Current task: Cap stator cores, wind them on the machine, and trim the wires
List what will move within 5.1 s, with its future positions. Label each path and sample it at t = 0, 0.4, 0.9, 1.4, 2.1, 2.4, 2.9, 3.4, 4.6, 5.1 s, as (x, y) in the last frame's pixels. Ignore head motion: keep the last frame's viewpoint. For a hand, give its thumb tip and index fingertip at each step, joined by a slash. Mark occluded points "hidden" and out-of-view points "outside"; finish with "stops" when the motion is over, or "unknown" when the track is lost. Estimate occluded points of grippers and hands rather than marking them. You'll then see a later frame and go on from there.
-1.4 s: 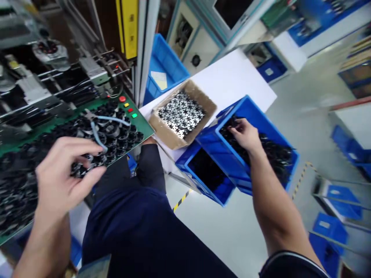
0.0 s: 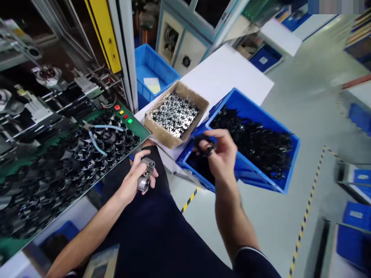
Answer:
pair of steel stator cores: (146, 175) (135, 187) (135, 191) (136, 188) (127, 181) (130, 181) (134, 180) hidden (140, 172) (141, 172)
black pronged plastic end caps: (204, 145) (150, 187) (149, 194) (158, 184) (135, 188) (137, 189) (138, 190) (139, 184) (143, 179) (143, 180)
left hand: (149, 159)/(152, 154) (125, 169)/(149, 159) (137, 175)/(151, 173) (144, 181)/(153, 175) (123, 164)/(131, 164) (122, 161)/(135, 163) (128, 159)/(141, 163) unknown
right hand: (200, 138)/(205, 132) (143, 187)/(141, 175) (142, 191)/(141, 185) (146, 184)/(146, 178) (138, 200)/(134, 185) (140, 201)/(137, 190) (139, 203)/(137, 188) (142, 192)/(139, 181) (142, 190)/(143, 185) (145, 185)/(145, 183)

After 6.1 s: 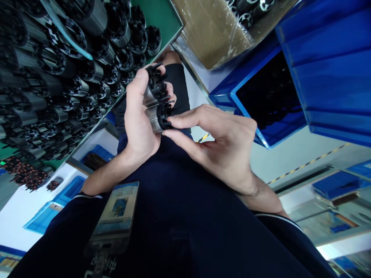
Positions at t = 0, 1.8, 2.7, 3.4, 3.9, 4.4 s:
pair of steel stator cores: (156, 103) (156, 125) (139, 155) (157, 191) (130, 184) (48, 220)
black plastic ring caps: hidden (250, 81) (300, 90) (220, 203) (189, 196) (77, 208)
left hand: (138, 67)/(164, 75) (151, 108)/(161, 112) (133, 138)/(145, 137) (150, 196)/(181, 142) (135, 193)/(136, 146) (36, 242)/(61, 189)
right hand: (165, 137)/(162, 131) (244, 85)/(245, 76) (284, 86)/(296, 86) (171, 212)/(193, 220) (157, 206)/(167, 216) (85, 192)/(38, 215)

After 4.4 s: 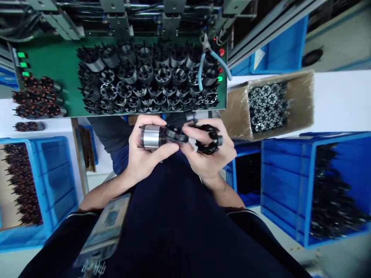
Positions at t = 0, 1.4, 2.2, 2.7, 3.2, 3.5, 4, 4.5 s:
pair of steel stator cores: (152, 137) (133, 135) (97, 139) (105, 116) (105, 94) (106, 78) hidden hidden
black plastic ring caps: (207, 140) (175, 117) (144, 136) (133, 111) (170, 87) (173, 119) (222, 132) (250, 167)
left hand: (177, 141)/(163, 127) (134, 122)/(146, 116) (44, 128)/(99, 114) (81, 97)/(109, 100) (125, 108)/(107, 85) (120, 88)/(108, 72) unknown
right hand: (178, 140)/(183, 129) (156, 126)/(139, 115) (124, 160)/(111, 140) (116, 141)/(106, 115) (172, 94)/(154, 104) (169, 123)/(161, 130) (216, 134)/(208, 137) (248, 158)/(246, 163)

